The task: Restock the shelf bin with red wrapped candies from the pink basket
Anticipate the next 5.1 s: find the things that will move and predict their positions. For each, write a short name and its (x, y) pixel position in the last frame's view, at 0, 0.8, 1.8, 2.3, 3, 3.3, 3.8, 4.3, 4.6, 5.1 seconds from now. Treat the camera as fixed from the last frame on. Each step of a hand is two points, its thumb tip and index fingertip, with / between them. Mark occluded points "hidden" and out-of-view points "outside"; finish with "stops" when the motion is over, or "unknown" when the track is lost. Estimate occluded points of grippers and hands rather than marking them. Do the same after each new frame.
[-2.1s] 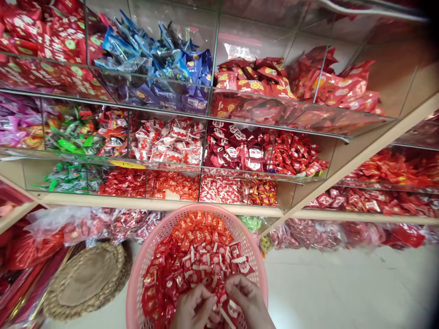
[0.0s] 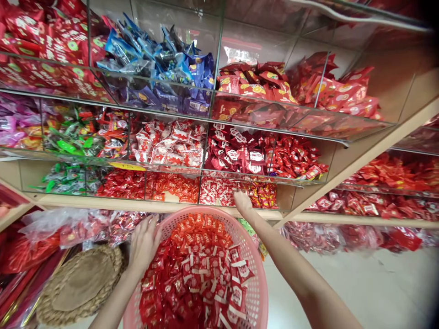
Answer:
right hand: (238, 197)/(234, 195) (230, 272)/(224, 278) (227, 200)/(227, 200) (223, 203)/(226, 200) (226, 221)/(227, 216) (227, 269)/(224, 262) (226, 246)/(223, 236) (232, 202)/(231, 199) (233, 203)/(232, 198) (223, 220)/(220, 210)

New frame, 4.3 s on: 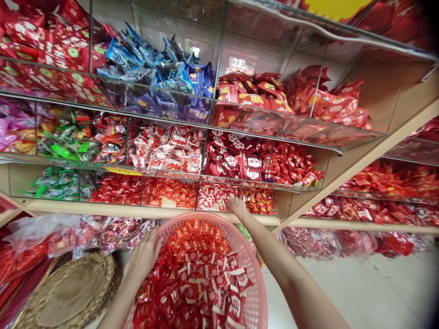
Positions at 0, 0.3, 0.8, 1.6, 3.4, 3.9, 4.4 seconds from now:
right hand: (230, 208)/(229, 204) (231, 209)/(230, 204) (221, 226)/(218, 216) (216, 251)/(211, 237) (219, 222)/(216, 215) unknown

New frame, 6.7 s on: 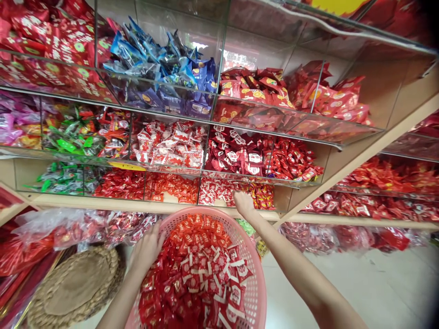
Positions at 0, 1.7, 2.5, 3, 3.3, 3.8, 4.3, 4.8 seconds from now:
red and white wrapped candy: hidden hidden hidden hidden hidden (230, 206) (213, 256) hidden
left hand: (162, 232)/(160, 221) (162, 232)/(160, 222) (162, 232)/(160, 221) (163, 232)/(160, 221) (162, 232)/(160, 221) (162, 228)/(159, 215) (207, 272)/(216, 256) (193, 286)/(202, 270)

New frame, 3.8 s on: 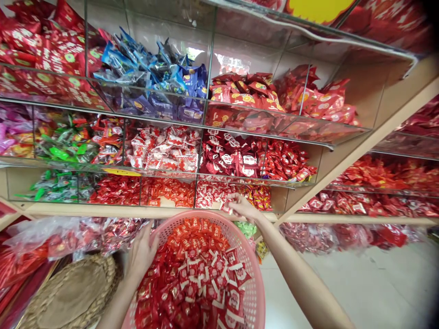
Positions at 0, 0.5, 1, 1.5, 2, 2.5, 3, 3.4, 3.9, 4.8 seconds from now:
red and white wrapped candy: (227, 208) (210, 259) hidden hidden hidden hidden hidden hidden hidden hidden
left hand: (158, 233)/(155, 220) (204, 277)/(213, 260) (191, 291)/(200, 274) (193, 294)/(212, 284) (202, 301)/(205, 292) (198, 293)/(199, 295) (192, 294)/(197, 284) (192, 293)/(197, 284) (195, 273)/(188, 286) (150, 258)/(145, 269)
right hand: (226, 205)/(226, 199) (205, 265)/(203, 258) (225, 265)/(224, 265) (235, 273)/(231, 271) (235, 277)/(231, 273) (219, 281)/(222, 283) (211, 289)/(208, 290) (214, 284)/(212, 282) (228, 217)/(229, 218) (231, 202)/(232, 198)

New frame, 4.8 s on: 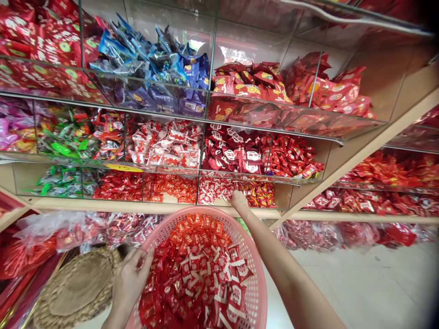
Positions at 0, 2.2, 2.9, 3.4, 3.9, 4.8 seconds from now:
right hand: (234, 199)/(234, 194) (207, 181)/(209, 177) (213, 198)/(210, 189) (202, 196)/(197, 185) (204, 198)/(200, 194) (209, 194)/(209, 193)

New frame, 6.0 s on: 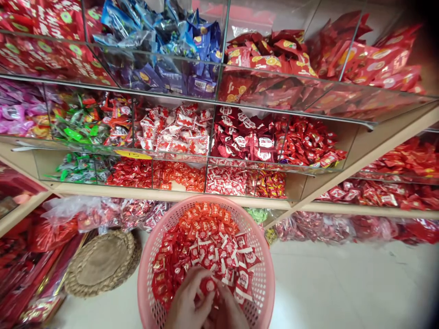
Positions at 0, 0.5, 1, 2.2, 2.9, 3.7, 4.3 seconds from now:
left hand: (208, 289)/(212, 274) (203, 234)/(206, 223) (204, 238)/(208, 228) (189, 257)/(186, 243) (195, 242)/(192, 243) (160, 242)/(159, 236) (160, 244)/(160, 238)
right hand: (218, 283)/(209, 278) (229, 284)/(222, 281) unknown

